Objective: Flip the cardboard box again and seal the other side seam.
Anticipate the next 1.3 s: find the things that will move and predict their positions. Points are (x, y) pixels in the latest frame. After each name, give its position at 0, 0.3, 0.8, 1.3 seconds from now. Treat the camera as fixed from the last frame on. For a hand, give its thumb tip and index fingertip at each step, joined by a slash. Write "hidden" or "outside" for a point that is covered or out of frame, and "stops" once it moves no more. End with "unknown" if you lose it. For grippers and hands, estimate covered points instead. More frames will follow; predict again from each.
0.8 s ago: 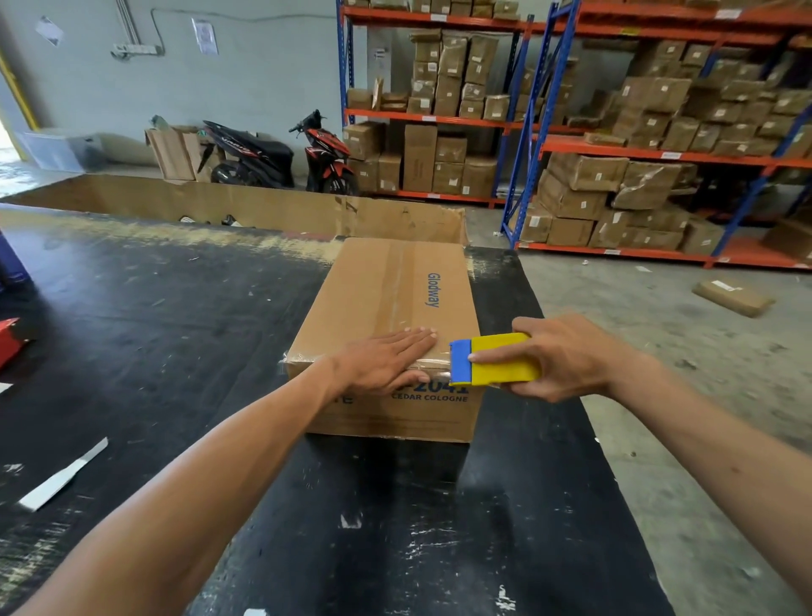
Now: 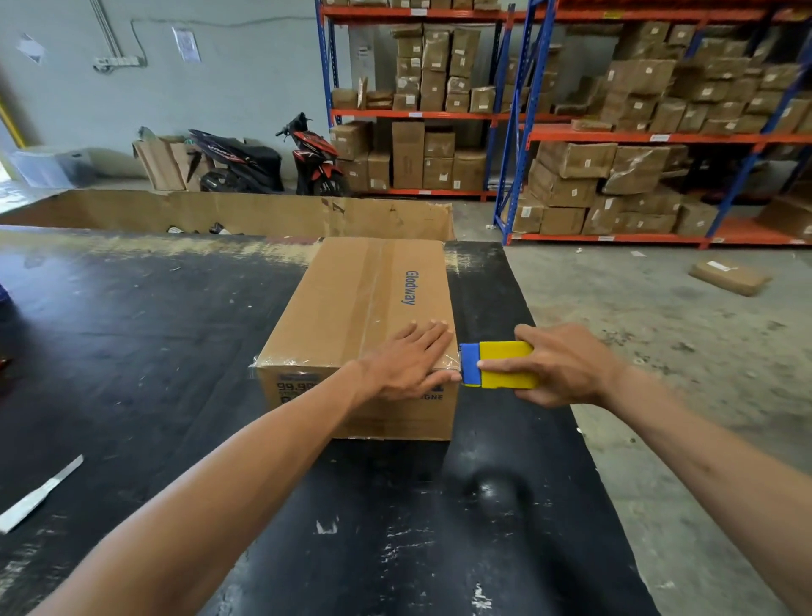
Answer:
Glodway cardboard box: (365, 333) (362, 335) (348, 332) (337, 335)
yellow and blue tape dispenser: (500, 365) (521, 387) (505, 381) (440, 418)
left hand: (455, 373)/(448, 328) (467, 363)/(445, 332) (424, 357)/(419, 323) (367, 361)/(337, 316)
right hand: (526, 405)/(486, 372) (554, 427)/(516, 402) (529, 420)/(495, 390) (431, 421)/(406, 387)

